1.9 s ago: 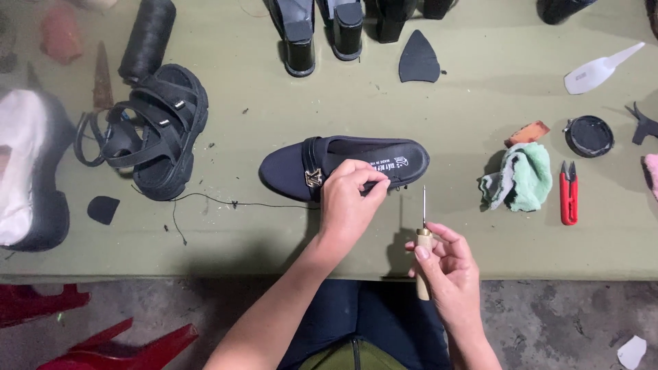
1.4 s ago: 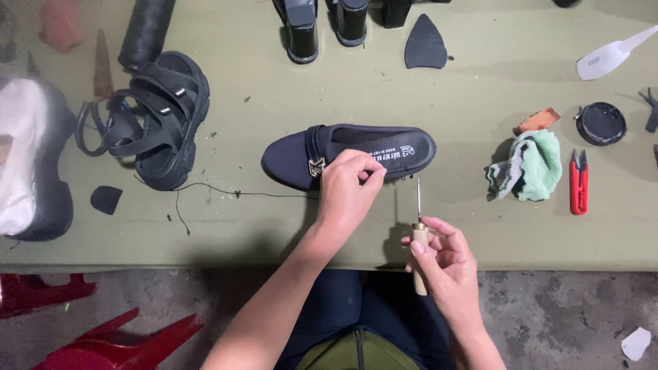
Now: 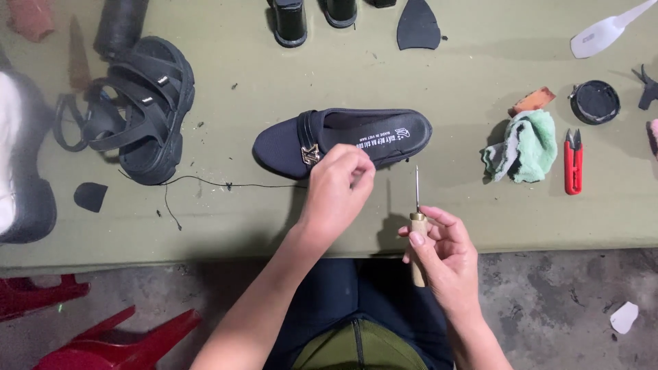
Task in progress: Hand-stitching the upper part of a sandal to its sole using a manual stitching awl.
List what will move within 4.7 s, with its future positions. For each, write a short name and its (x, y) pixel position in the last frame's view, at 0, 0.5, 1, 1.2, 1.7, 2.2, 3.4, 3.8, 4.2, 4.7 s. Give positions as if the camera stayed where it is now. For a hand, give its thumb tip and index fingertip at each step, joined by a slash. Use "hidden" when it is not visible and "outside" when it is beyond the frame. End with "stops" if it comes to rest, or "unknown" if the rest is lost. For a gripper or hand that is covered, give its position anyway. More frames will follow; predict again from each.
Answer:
wooden-handled stitching awl: (418, 227) (423, 209) (421, 218) (438, 204) (421, 204) (416, 206) (415, 217) (415, 216) (424, 219) (418, 225)
length of black stitching thread: (253, 185) (243, 205) (242, 197) stops
left hand: (367, 172)/(370, 176) (219, 219)/(230, 204) (354, 173)/(359, 158) (322, 158)/(337, 135) (370, 140)/(380, 137) (369, 138)/(381, 146) (380, 155)/(386, 163) (381, 162)/(386, 164) (376, 160)/(385, 164) (371, 153)/(378, 152)
right hand: (415, 236)/(420, 210) (420, 220)/(427, 194) (417, 229)/(426, 205) (434, 214)/(443, 192) (417, 215)/(425, 192) (412, 215)/(418, 194) (413, 225)/(416, 204) (414, 225)/(415, 203) (422, 228)/(422, 204) (416, 232)/(415, 208)

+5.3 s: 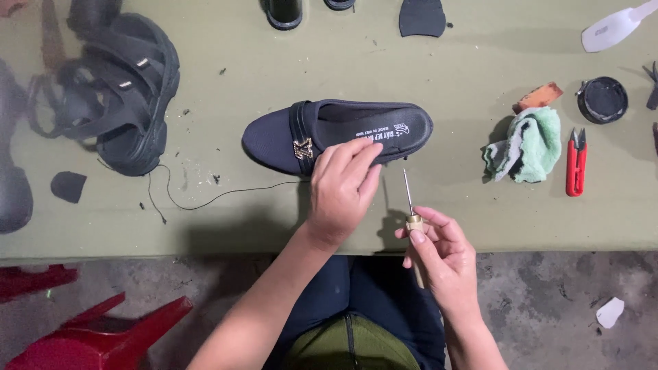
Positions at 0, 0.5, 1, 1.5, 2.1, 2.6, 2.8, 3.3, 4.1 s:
navy mule shoe with gold buckle: (337, 136) (336, 138) (336, 141) (335, 132) (335, 112) (337, 114) (337, 128) (335, 140) (336, 138)
wooden-handled stitching awl: (415, 228) (408, 232) (407, 234) (408, 235) (416, 198) (409, 182) (413, 206) (403, 223) (405, 225)
left hand: (373, 159)/(378, 146) (371, 165)/(378, 156) (381, 165)/(383, 153) (382, 147)/(382, 139) (378, 99)/(388, 99) (383, 107)/(386, 101) (385, 136)/(383, 125) (381, 157)/(373, 154) (385, 155)/(387, 143)
right hand: (414, 235)/(414, 210) (408, 238)/(406, 215) (408, 239)/(408, 216) (411, 239)/(413, 216) (418, 199)/(419, 180) (409, 183)/(409, 167) (414, 209)/(415, 190) (406, 227)/(408, 204) (407, 230)/(412, 207)

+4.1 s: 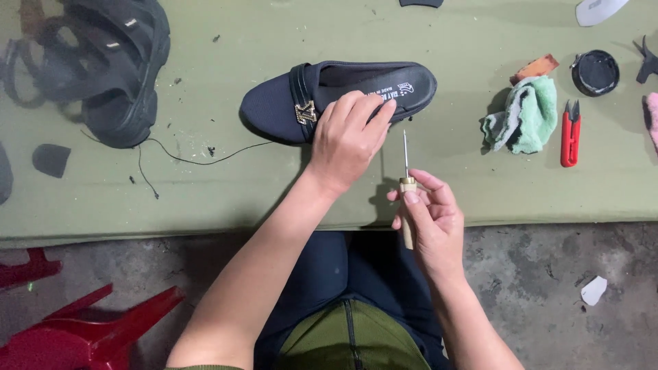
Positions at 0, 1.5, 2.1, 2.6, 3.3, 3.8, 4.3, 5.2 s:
wooden-handled stitching awl: (408, 189) (401, 209) (405, 204) (401, 200) (401, 196) (401, 196) (405, 195) (406, 212)
left hand: (388, 118)/(391, 104) (372, 131)/(377, 118) (379, 131)/(379, 108) (375, 119)/(377, 118) (383, 116)/(385, 113) (383, 135)/(384, 121) (367, 124)/(381, 130) (374, 112)/(380, 112)
right hand: (410, 194)/(415, 172) (401, 218)/(401, 194) (406, 212)/(407, 188) (403, 208)/(403, 185) (405, 203)/(406, 178) (405, 203)/(405, 179) (406, 203)/(406, 182) (407, 222)/(407, 198)

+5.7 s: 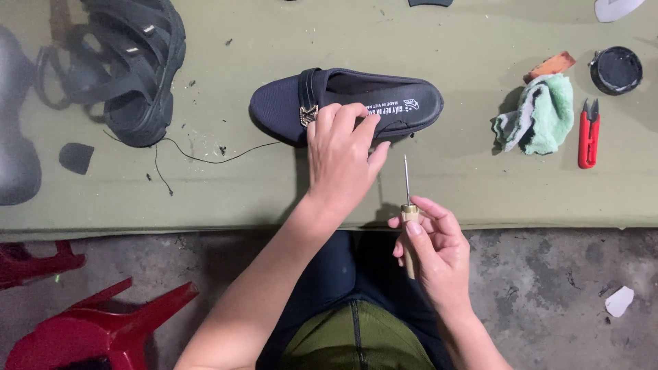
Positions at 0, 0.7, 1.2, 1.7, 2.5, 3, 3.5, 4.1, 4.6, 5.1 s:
wooden-handled stitching awl: (410, 217) (462, 180) (467, 132) (462, 114) (462, 146) (424, 190) (424, 179) (416, 157) stops
length of black stitching thread: (234, 157) (234, 157) (231, 158) (237, 153) (235, 83) (227, 74) stops
left hand: (382, 143)/(375, 122) (370, 133)/(372, 142) (363, 131)/(359, 111) (355, 131)/(369, 106) (359, 139)/(370, 124) (394, 104)/(398, 105) (402, 94)/(404, 88) (396, 86)/(406, 85) stops
right hand: (411, 225)/(412, 201) (448, 184)/(478, 158) (442, 130)/(470, 114) (433, 114)/(464, 93) (439, 151)/(462, 125) (409, 199)/(416, 169) (426, 183)/(417, 159) (418, 156)/(420, 126) stops

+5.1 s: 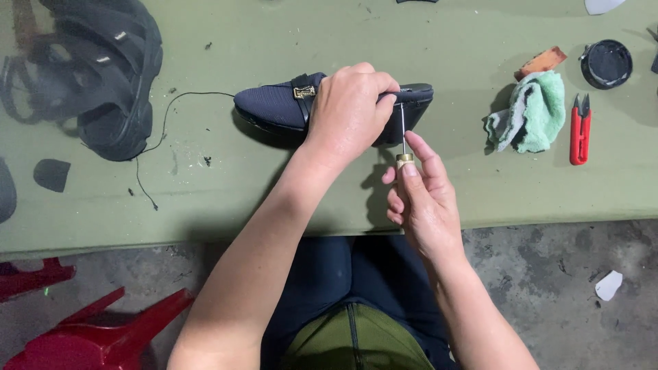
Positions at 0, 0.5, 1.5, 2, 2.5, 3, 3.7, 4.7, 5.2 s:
navy mule shoe with gold buckle: (333, 108) (332, 107) (334, 114) (333, 120) (336, 134) (336, 133) (343, 124) (341, 104) (340, 102)
wooden-handled stitching awl: (405, 164) (405, 161) (402, 176) (399, 188) (396, 204) (398, 205) (410, 191) (414, 161) (413, 151)
left hand: (386, 93)/(395, 91) (387, 92)/(395, 90) (383, 122)/(391, 111) (378, 133)/(387, 132) (380, 151)/(387, 156) (382, 155)/(388, 152) (392, 135)/(401, 136) (389, 91)/(399, 87) (384, 84)/(401, 84)
right hand: (407, 164)/(407, 133) (408, 160)/(407, 130) (405, 175)/(403, 147) (400, 190)/(396, 162) (398, 210)/(395, 182) (398, 211)/(398, 183) (412, 196)/(409, 168) (417, 160)/(413, 138) (414, 148)/(415, 122)

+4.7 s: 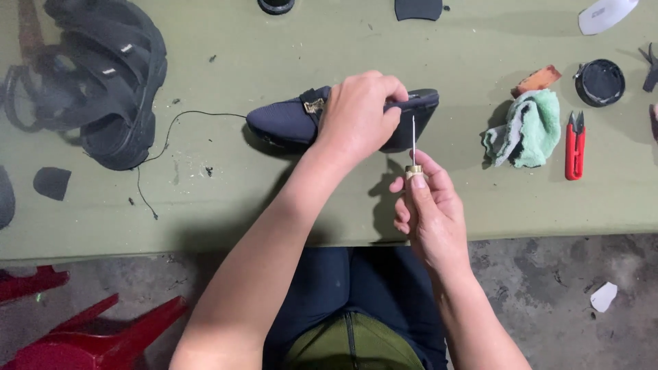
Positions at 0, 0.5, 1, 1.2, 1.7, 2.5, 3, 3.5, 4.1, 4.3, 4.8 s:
navy mule shoe with gold buckle: (342, 118) (341, 116) (341, 116) (342, 117) (341, 116) (342, 116) (342, 117) (343, 129) (343, 133) (343, 128) (344, 126)
wooden-handled stitching awl: (414, 177) (413, 166) (411, 165) (412, 165) (410, 166) (410, 164) (409, 164) (409, 186) (408, 197) (411, 196) (411, 188)
left hand: (390, 107)/(400, 103) (385, 101)/(402, 101) (386, 103)/(403, 103) (385, 105)/(402, 102) (384, 105)/(400, 103) (383, 103)/(400, 101) (393, 106)/(400, 102) (387, 132)/(399, 129) (391, 142)/(399, 141) (387, 134)/(399, 128) (389, 131)/(401, 125)
right hand: (417, 176)/(413, 153) (414, 164)/(415, 138) (413, 164)/(412, 137) (414, 164)/(413, 136) (413, 164)/(411, 137) (412, 162)/(412, 135) (413, 163)/(413, 136) (407, 192)/(415, 165) (402, 205)/(413, 181) (408, 203)/(416, 177) (407, 194)/(416, 169)

